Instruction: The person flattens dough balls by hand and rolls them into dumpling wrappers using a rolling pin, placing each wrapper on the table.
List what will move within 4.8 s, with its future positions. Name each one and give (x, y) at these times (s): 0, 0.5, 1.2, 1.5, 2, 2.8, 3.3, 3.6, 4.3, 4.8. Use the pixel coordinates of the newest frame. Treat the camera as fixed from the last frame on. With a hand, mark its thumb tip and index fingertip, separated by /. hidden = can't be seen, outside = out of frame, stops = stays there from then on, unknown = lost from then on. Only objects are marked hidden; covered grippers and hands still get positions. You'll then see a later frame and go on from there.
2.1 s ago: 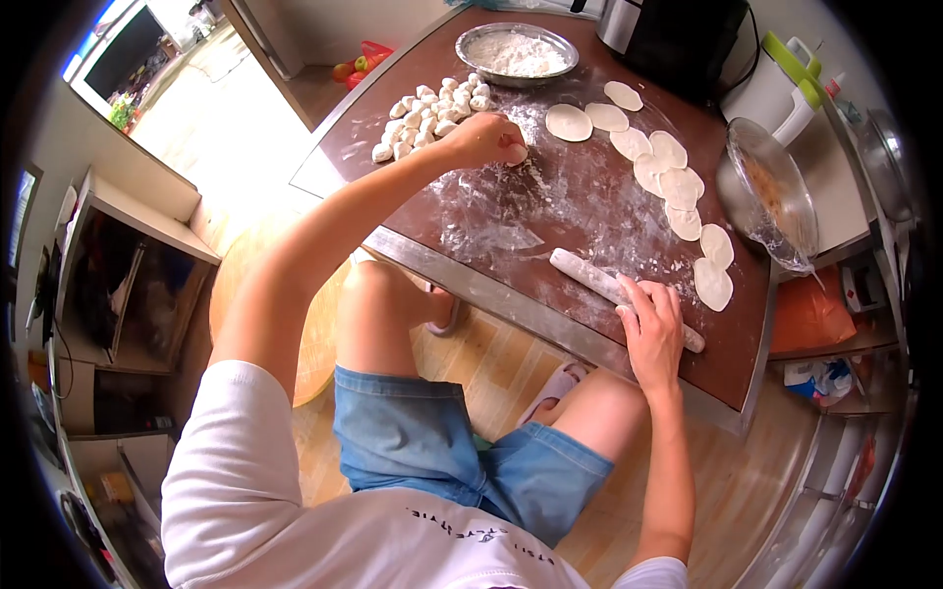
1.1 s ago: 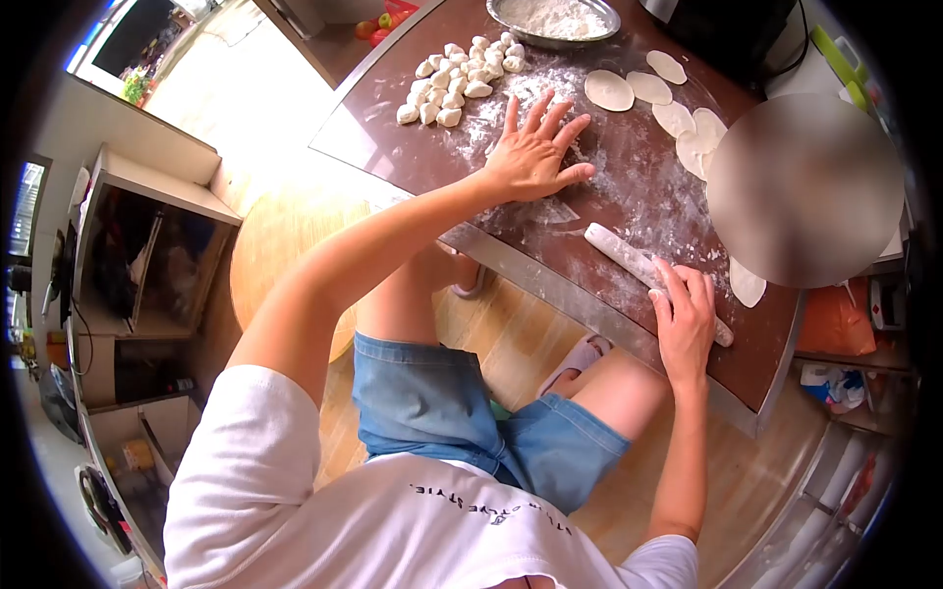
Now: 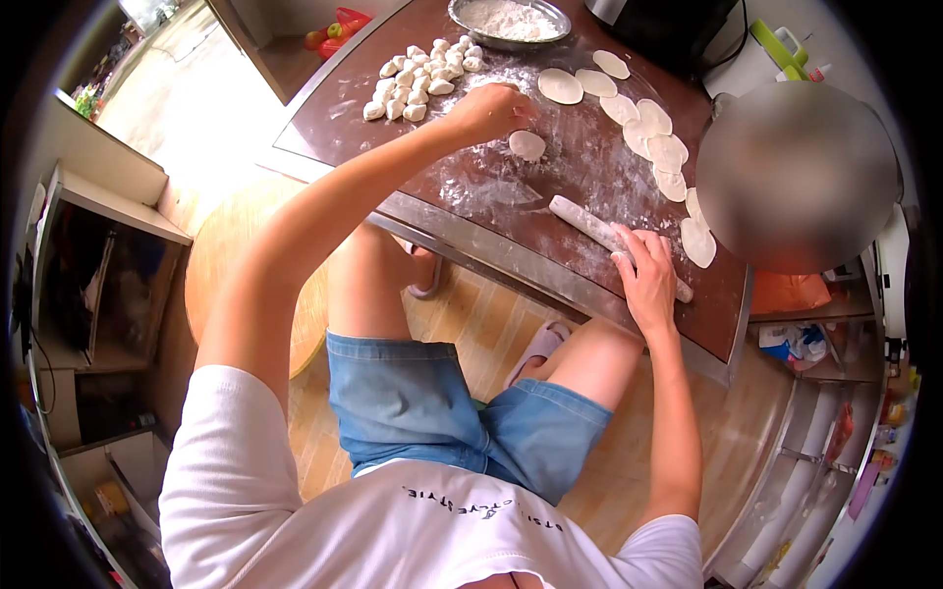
wooden rolling pin: (623, 247) (607, 232) (605, 206) (604, 209) (598, 200) (600, 241) stops
dough piece / dumpling wrapper: (526, 144) (521, 186) (509, 170) (502, 164) (501, 162) (482, 86) (528, 158) (539, 141) (533, 177) (537, 175)
left hand: (525, 133)/(531, 124) (542, 180)/(550, 173) (552, 177)/(553, 171) (550, 176)/(551, 169) (550, 175)/(550, 169) (510, 111)/(509, 105) (528, 154)/(527, 149) (545, 134)/(547, 130) (561, 180)/(561, 178) (561, 181)/(558, 177)
right hand: (619, 258)/(619, 228) (577, 189)/(596, 161) (581, 156)/(603, 141) (580, 160)/(601, 141) (579, 149)/(601, 134) (578, 221)/(607, 191) unknown

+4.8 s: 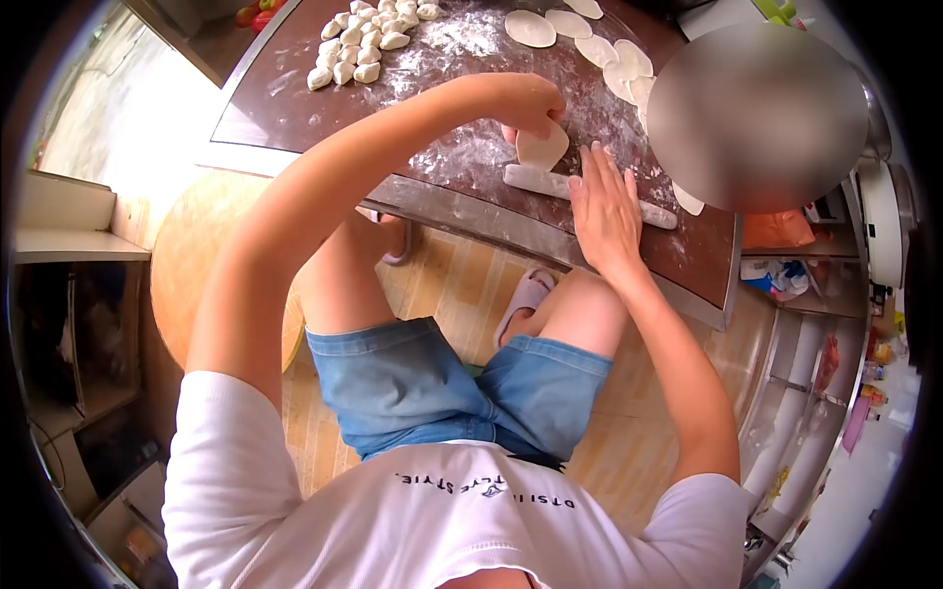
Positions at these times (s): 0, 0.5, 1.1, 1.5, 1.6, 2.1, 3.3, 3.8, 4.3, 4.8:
wooden rolling pin: (592, 196) (586, 188) (583, 139) (583, 156) (585, 135) (579, 137) (580, 171) (580, 163) (580, 151) (578, 140)
dough piece / dumpling wrapper: (542, 144) (527, 140) (513, 119) (513, 127) (516, 117) (506, 112) (522, 131) (518, 127) (518, 121) (508, 116)
left hand: (545, 134)/(540, 129) (533, 126)/(532, 122) (524, 114)/(519, 111) (527, 119)/(527, 115) (525, 113)/(525, 107) (524, 113)/(526, 109) (528, 120)/(531, 114) (528, 118)/(532, 111) (531, 118)/(525, 109) (523, 113)/(527, 105)
right hand: (573, 168)/(591, 141) (565, 164)/(580, 138) (563, 97)/(577, 80) (564, 114)/(578, 95) (563, 91)/(580, 77) (560, 97)/(578, 82) (557, 137)/(573, 113) (558, 125)/(575, 105) (561, 110)/(573, 91) (560, 98)/(577, 81)

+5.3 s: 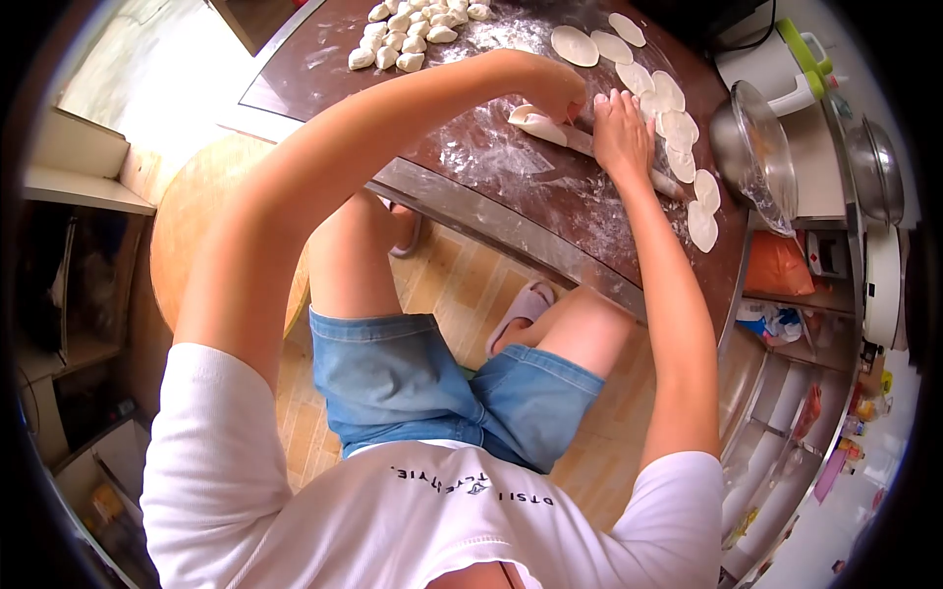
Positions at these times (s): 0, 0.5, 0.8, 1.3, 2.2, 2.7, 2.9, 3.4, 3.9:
wooden rolling pin: (607, 152) (607, 152) (599, 201) (605, 150) (598, 197) (598, 205) stops
dough piece / dumpling wrapper: (539, 124) (540, 120) (550, 139) (545, 124) (542, 131) (552, 129) (604, 128) (619, 88) (619, 88)
left hand: (554, 121)/(558, 118) (557, 125)/(563, 119) (563, 128)/(569, 123) (565, 128)/(562, 119) (554, 125)/(559, 116) (574, 118)/(572, 110) (625, 106)/(620, 109) outside (496, 18)/(499, 8)
right hand: (598, 107)/(616, 95) (593, 110)/(612, 100) (586, 191)/(605, 164) (594, 106)/(611, 93) (585, 189)/(604, 160) (583, 213)/(593, 180) (584, 219)/(592, 188) stops

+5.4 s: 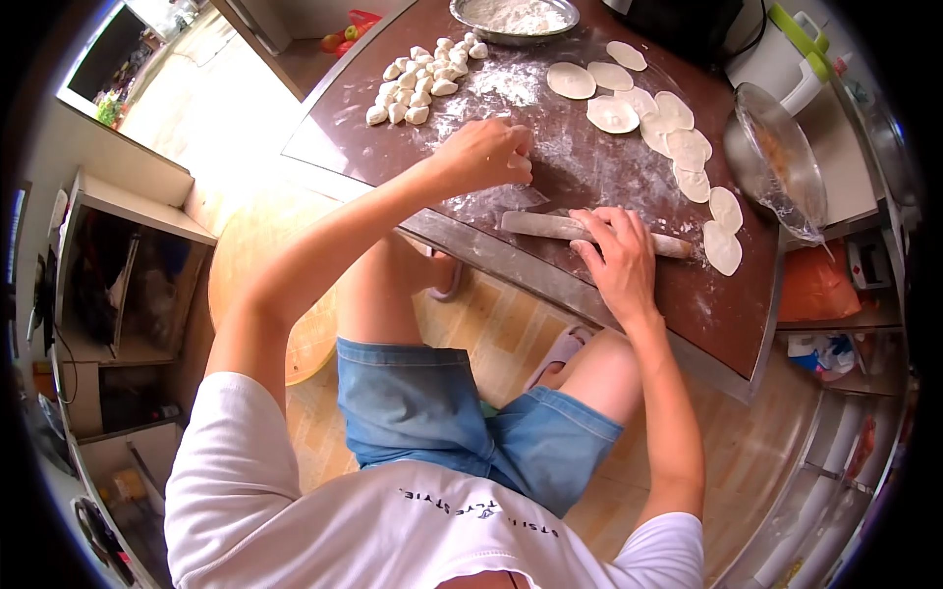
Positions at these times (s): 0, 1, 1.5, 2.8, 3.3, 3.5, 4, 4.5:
wooden rolling pin: (598, 234) (598, 234) (598, 234) (602, 241) (608, 200) (605, 226) (607, 196) (607, 195)
dough piece / dumpling wrapper: (519, 161) (511, 171) (508, 177) (542, 202) (537, 172) (538, 187) (539, 169) (533, 172)
left hand: (528, 166)/(519, 148) (579, 187)/(578, 132) (520, 138)/(528, 124) (534, 191)/(546, 181) (545, 172)/(546, 160) (543, 176)/(552, 167) (547, 166)/(544, 160) (539, 164)/(540, 161)
right hand: (579, 247)/(581, 214) (579, 244)/(582, 211) (579, 243)/(580, 213) (581, 253)/(581, 222) (572, 161)/(592, 133) (570, 184)/(593, 158) (572, 145)/(596, 125) (571, 156)/(593, 134)

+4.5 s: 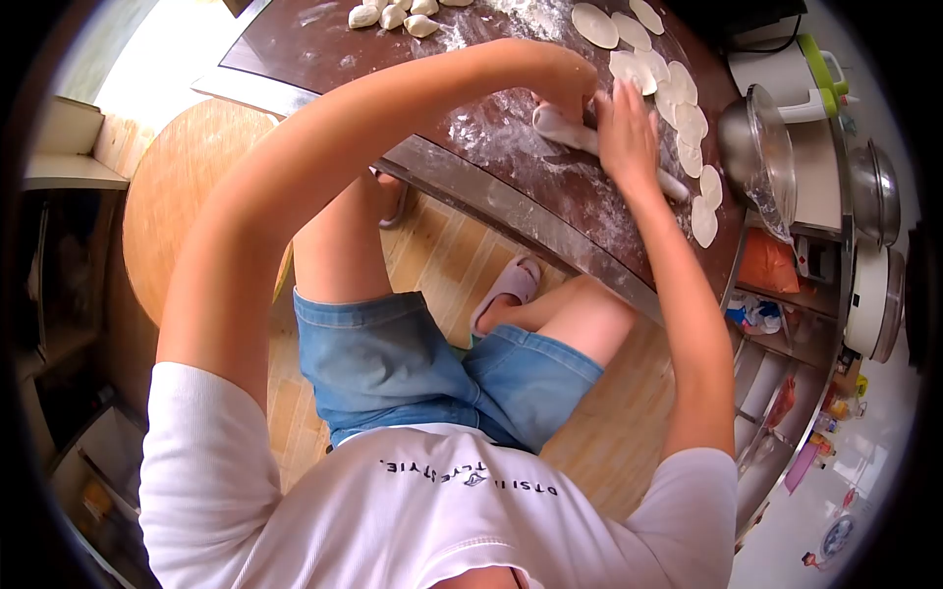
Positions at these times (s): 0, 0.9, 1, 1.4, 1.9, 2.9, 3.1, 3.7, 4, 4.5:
wooden rolling pin: (616, 153) (616, 163) (611, 186) (610, 185) (610, 173) (614, 186) (615, 187) (614, 194) stops
dough piece / dumpling wrapper: (553, 116) (558, 116) (566, 128) (561, 126) (555, 118) (569, 30) (550, 56) (590, 66) (585, 95) outside
left hand: (565, 111)/(564, 107) (579, 116)/(571, 105) (579, 119)/(568, 115) (571, 112)/(567, 106) (570, 112)/(565, 102) (567, 18)/(565, 13) (558, 50)/(558, 42) (612, 72)/(614, 85) (594, 68)/(581, 68) outside
right hand: (599, 111)/(620, 92) (603, 119)/(627, 98) (599, 141)/(622, 115) (599, 146)/(621, 121) (600, 127)/(625, 109) (600, 169)/(630, 143) (602, 169)/(631, 144) (598, 185)/(627, 155) (597, 199)/(625, 166) (595, 201)/(621, 170)

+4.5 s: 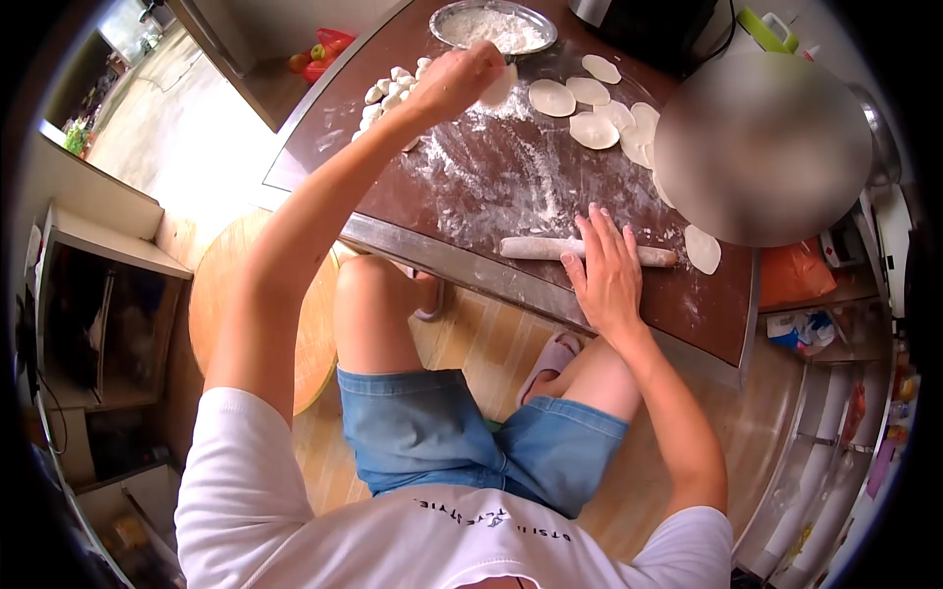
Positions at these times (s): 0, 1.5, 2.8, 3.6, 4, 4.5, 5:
wooden rolling pin: (589, 252) (590, 256) (586, 240) (586, 244) (587, 237) (588, 229) (591, 212)
dough piece / dumpling wrapper: (498, 84) (536, 218) (533, 209) (532, 203) (522, 210) (524, 206) (527, 197)
left hand: (505, 70)/(502, 65) (544, 204)/(543, 196) (534, 195)/(536, 189) (529, 194)/(538, 184) (532, 197)/(536, 192) (541, 194)/(541, 185) (543, 187)/(546, 179)
right hand: (566, 256)/(586, 222) (573, 218)/(588, 188) (574, 207)/(590, 181) (573, 216)/(592, 188) unknown

